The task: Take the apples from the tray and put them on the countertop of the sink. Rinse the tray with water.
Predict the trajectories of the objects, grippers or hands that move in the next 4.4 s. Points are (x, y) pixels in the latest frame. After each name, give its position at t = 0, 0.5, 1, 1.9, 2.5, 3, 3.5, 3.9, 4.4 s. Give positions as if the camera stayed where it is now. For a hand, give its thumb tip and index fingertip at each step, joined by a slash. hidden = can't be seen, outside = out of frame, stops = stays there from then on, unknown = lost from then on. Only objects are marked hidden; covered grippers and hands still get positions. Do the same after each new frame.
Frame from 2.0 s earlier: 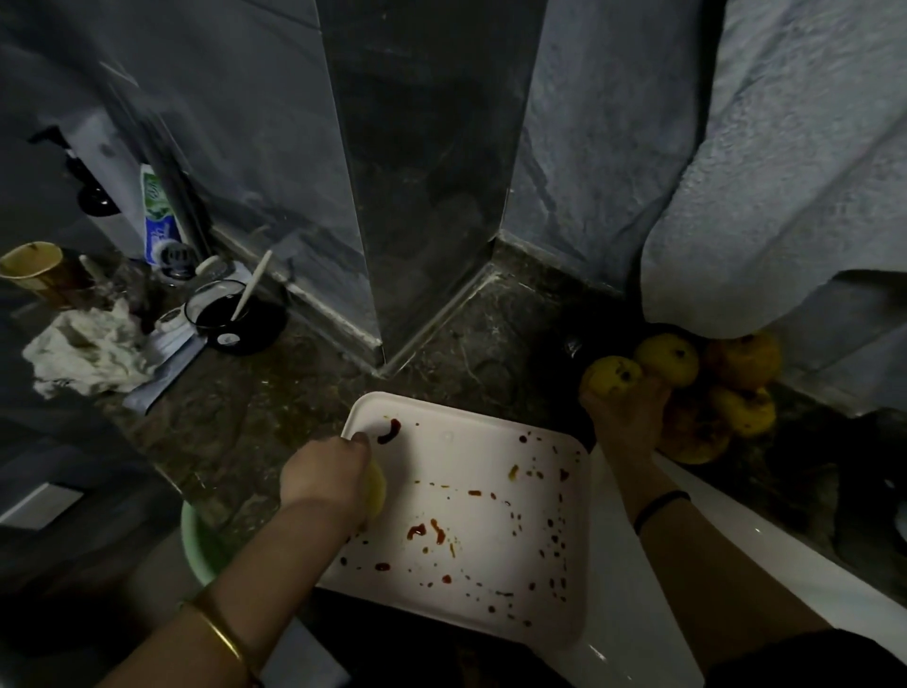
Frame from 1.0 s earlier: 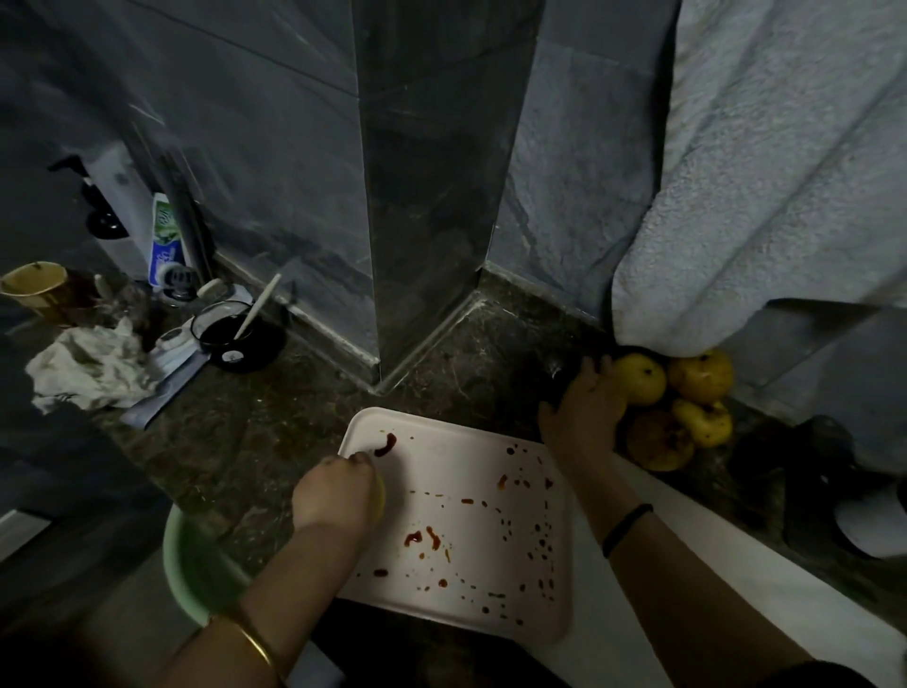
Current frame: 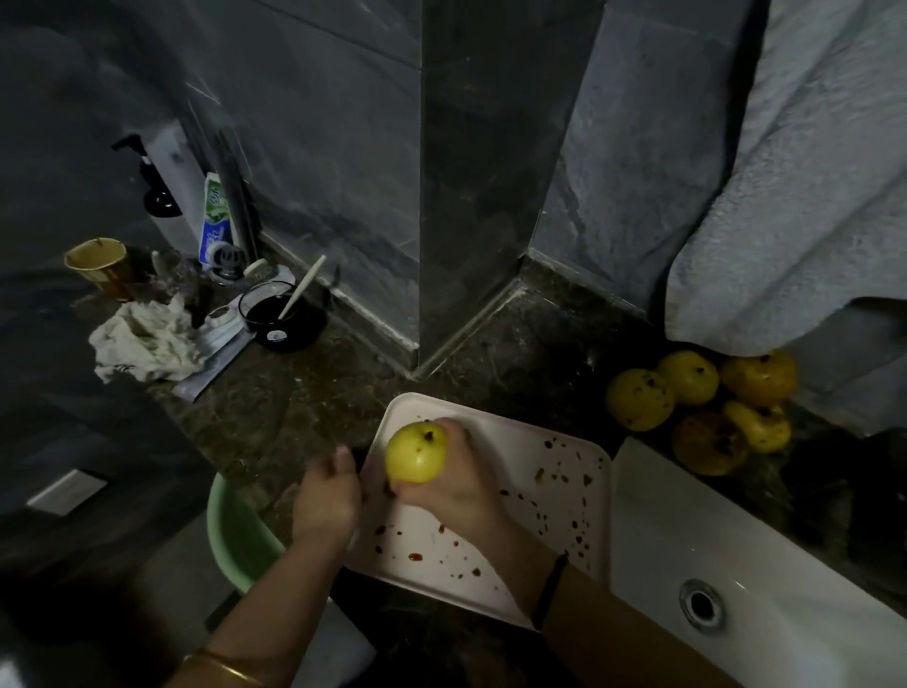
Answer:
pale pink plastic tray: (486, 511) (486, 511) (486, 511) (489, 508) (500, 524) (581, 582) (694, 654) (710, 632) (745, 635)
smooth yellow-green apple: (417, 454) (600, 330) (623, 338) stops
dark metal faucet lever: (903, 457) (903, 457) (903, 457) (903, 457) (903, 457) (903, 457) (903, 457) (903, 457) (872, 449)
left hand: (351, 431)/(353, 458) (433, 458)/(435, 462) (436, 514)/(450, 485) (382, 461)/(364, 443) (390, 452)/(376, 480) (479, 480)/(462, 516) (615, 568)/(599, 585) (617, 539)/(615, 588) (650, 517)/(655, 568)
right hand: (390, 490)/(429, 420) (567, 345)/(620, 317) (596, 349)/(651, 313) (608, 455)/(601, 459) (653, 536)/(612, 565) (762, 626)/(715, 658) outside outside (863, 442)/outside

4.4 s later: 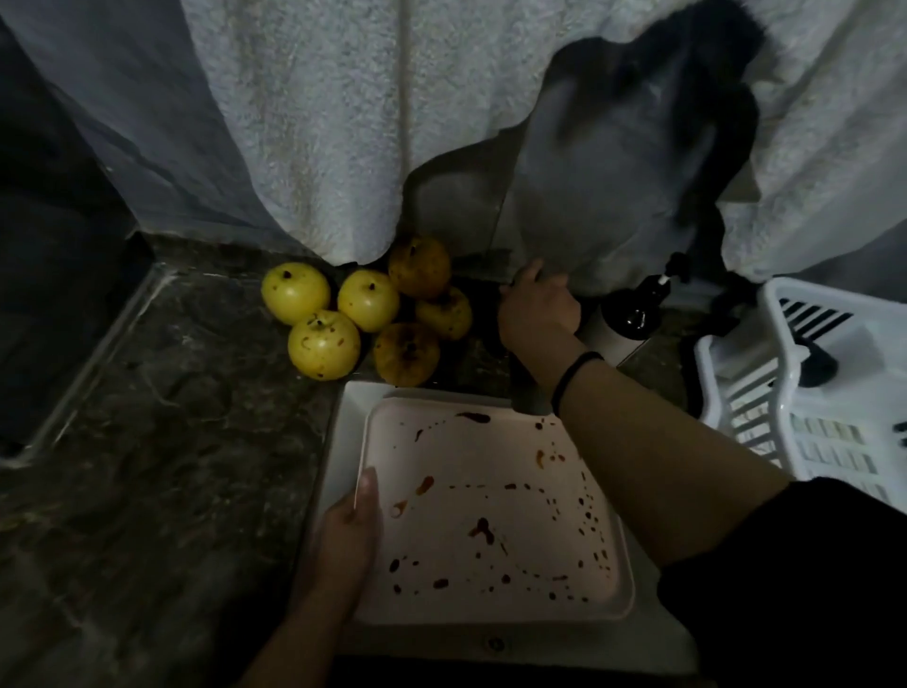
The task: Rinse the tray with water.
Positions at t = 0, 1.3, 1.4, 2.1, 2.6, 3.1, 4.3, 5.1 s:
pale pink plastic tray: (489, 508) (492, 508) (491, 509) (473, 509) (483, 510) (461, 515) (472, 520) (477, 514)
left hand: (364, 464)/(394, 504) (373, 459)/(397, 480) (373, 458)/(396, 481) (372, 467)/(392, 485) (378, 461)/(400, 486) (366, 462)/(384, 482) (369, 479)/(385, 478) (378, 473)/(397, 481)
right hand: (508, 293)/(546, 253) (500, 276)/(531, 272) (517, 253)/(532, 277) (515, 422)/(499, 438) (451, 474)/(466, 438) (517, 462)/(543, 440) (443, 463)/(469, 429) (412, 481)/(433, 438)

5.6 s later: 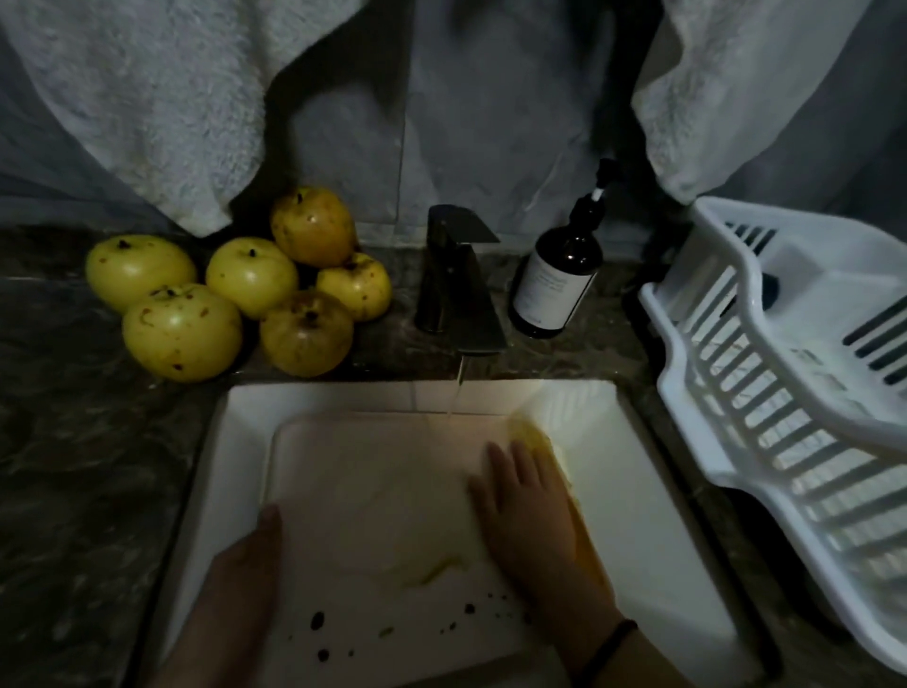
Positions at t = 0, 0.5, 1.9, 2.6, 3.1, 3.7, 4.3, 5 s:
pale pink plastic tray: (425, 542) (426, 509) (445, 502) stops
left hand: (271, 497)/(278, 528) (259, 474)/(265, 486) (279, 462)/(305, 481) (278, 461)/(297, 474) (276, 461)/(317, 481) (280, 458)/(303, 477) (277, 458)/(305, 475) (282, 458)/(312, 471)
right hand: (475, 473)/(494, 435) (476, 453)/(492, 417) (359, 466)/(386, 411) (493, 451)/(535, 424) (302, 589)/(311, 477) (498, 502)/(520, 436) (329, 589)/(338, 474) (521, 519)/(526, 440)

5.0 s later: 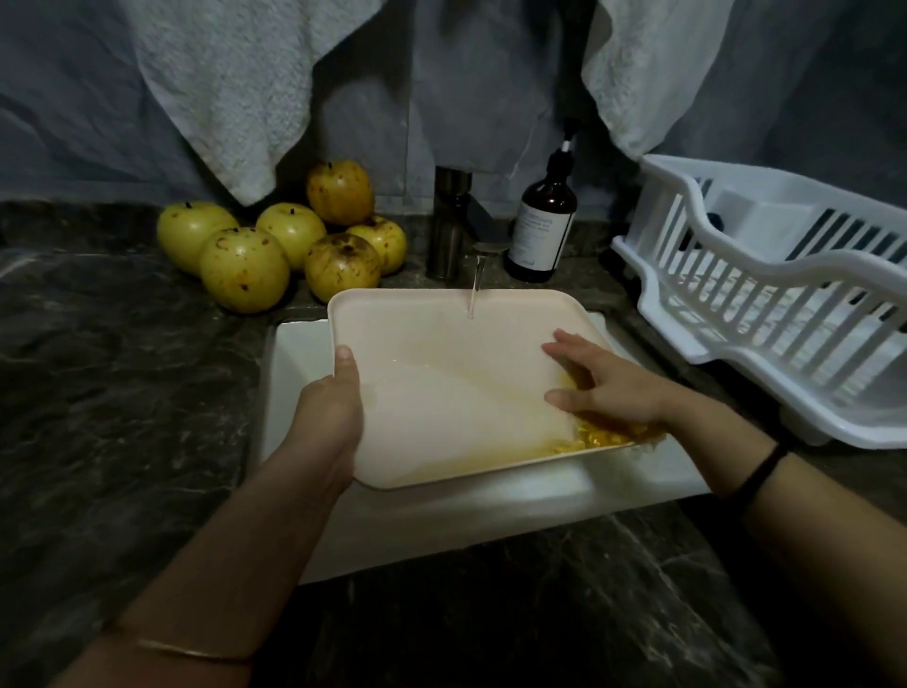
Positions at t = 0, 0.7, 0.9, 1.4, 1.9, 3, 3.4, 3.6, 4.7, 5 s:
pale pink plastic tray: (478, 379) (462, 372) (461, 374) (461, 376) (464, 376) (469, 396) (480, 406) (479, 404) (452, 402) (456, 414)
left hand: (341, 339)/(358, 373) (339, 362)/(340, 379) (339, 361)/(342, 380) (341, 361)/(340, 377) (338, 364)/(337, 387) (362, 389)/(351, 396) (354, 433)/(366, 429) (366, 435)/(380, 428) (342, 378)/(337, 366) (358, 390)/(350, 391)
right hand: (541, 395)/(535, 343) (429, 412)/(417, 367) (517, 379)/(522, 373) (464, 406)/(488, 432) (522, 366)/(553, 389) (625, 390)/(617, 378) (640, 363)/(631, 380) (639, 364)/(625, 373) (579, 430)/(586, 431) (586, 396)/(604, 411)

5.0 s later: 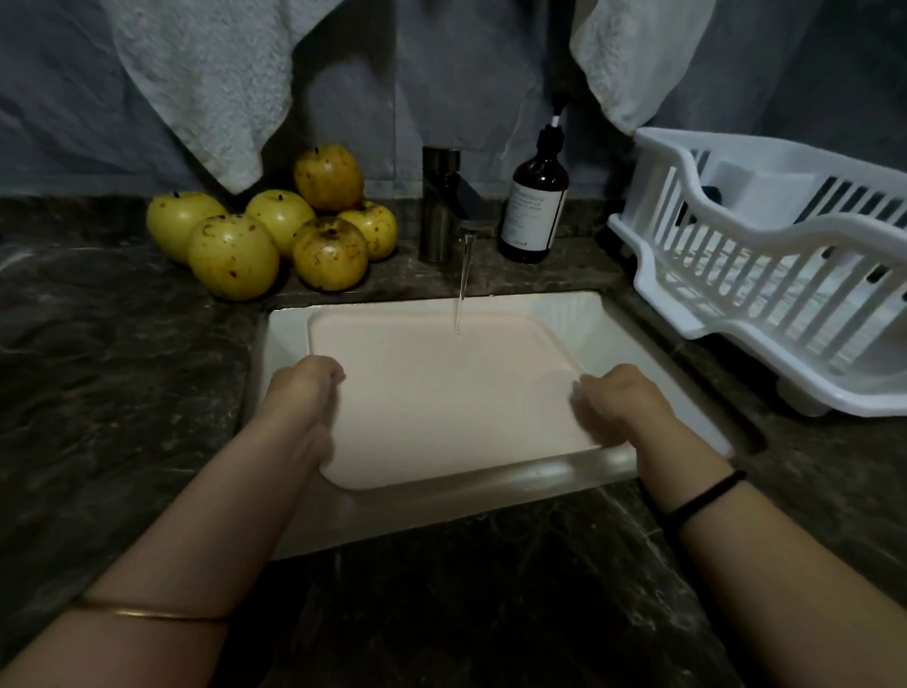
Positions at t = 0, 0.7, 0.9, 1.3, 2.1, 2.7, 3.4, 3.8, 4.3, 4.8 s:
pale pink plastic tray: (449, 396) (454, 389) (458, 383) (456, 375) stops
left hand: (349, 373)/(343, 375) (342, 368)/(357, 376) (333, 352)/(345, 369) (325, 355)/(326, 373) (321, 354)/(326, 368) (322, 354)/(336, 362) (321, 351)/(333, 357) (323, 347)/(339, 350) (325, 346)/(334, 352) (317, 343)/(325, 350)
right hand: (581, 375)/(601, 390) (626, 346)/(618, 347) (620, 351)/(617, 352) (611, 332)/(604, 338) (484, 298)/(514, 289) (357, 369)/(358, 325) (484, 286)/(499, 277) (379, 372)/(365, 327) (478, 297)/(517, 287) (392, 312)/(416, 291)

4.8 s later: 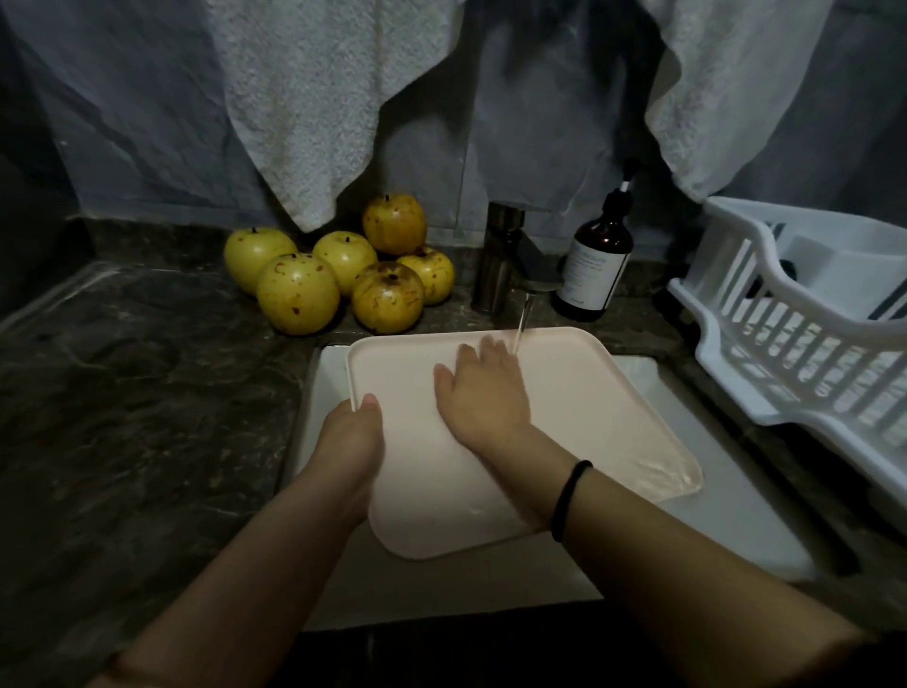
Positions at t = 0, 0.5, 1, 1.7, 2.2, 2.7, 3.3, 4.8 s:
pale pink plastic tray: (506, 433) (507, 432) (502, 428) (500, 435) (510, 424) (503, 420) (506, 419) (528, 432)
left hand: (367, 388)/(372, 393) (355, 372)/(391, 392) (361, 372)/(372, 407) (354, 370)/(361, 400) (365, 363)/(379, 367) (346, 357)/(354, 373) (365, 357)/(379, 374) (414, 389)/(420, 385)
right hand: (443, 362)/(467, 341) (396, 417)/(353, 397) (476, 528)/(484, 553) (656, 413)/(646, 426) (663, 425)/(656, 439) (660, 423)/(651, 439) (666, 426)/(658, 439) (667, 427)/(650, 417)

